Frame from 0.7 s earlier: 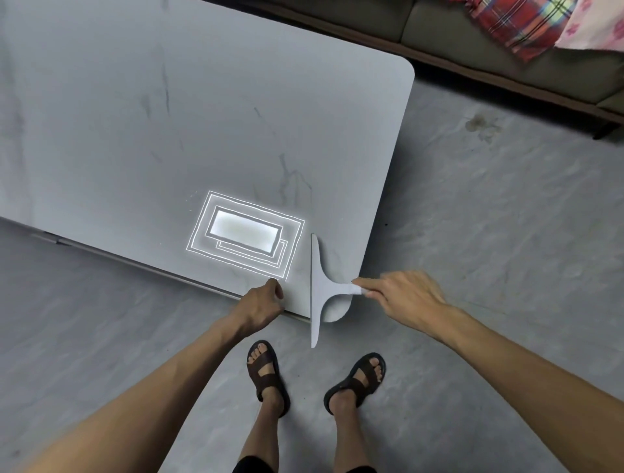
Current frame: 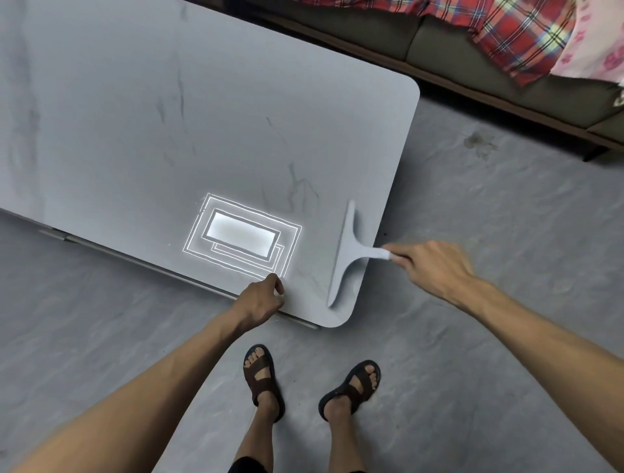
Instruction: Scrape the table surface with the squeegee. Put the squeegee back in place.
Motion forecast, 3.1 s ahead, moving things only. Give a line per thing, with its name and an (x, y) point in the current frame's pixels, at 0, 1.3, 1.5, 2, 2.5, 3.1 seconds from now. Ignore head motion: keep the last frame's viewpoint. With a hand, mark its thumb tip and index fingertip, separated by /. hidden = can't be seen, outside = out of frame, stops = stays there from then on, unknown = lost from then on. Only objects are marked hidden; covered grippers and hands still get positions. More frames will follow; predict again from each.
white squeegee: (355, 252) outside hidden hidden hidden outside
right hand: (387, 254)/(378, 246) outside unknown

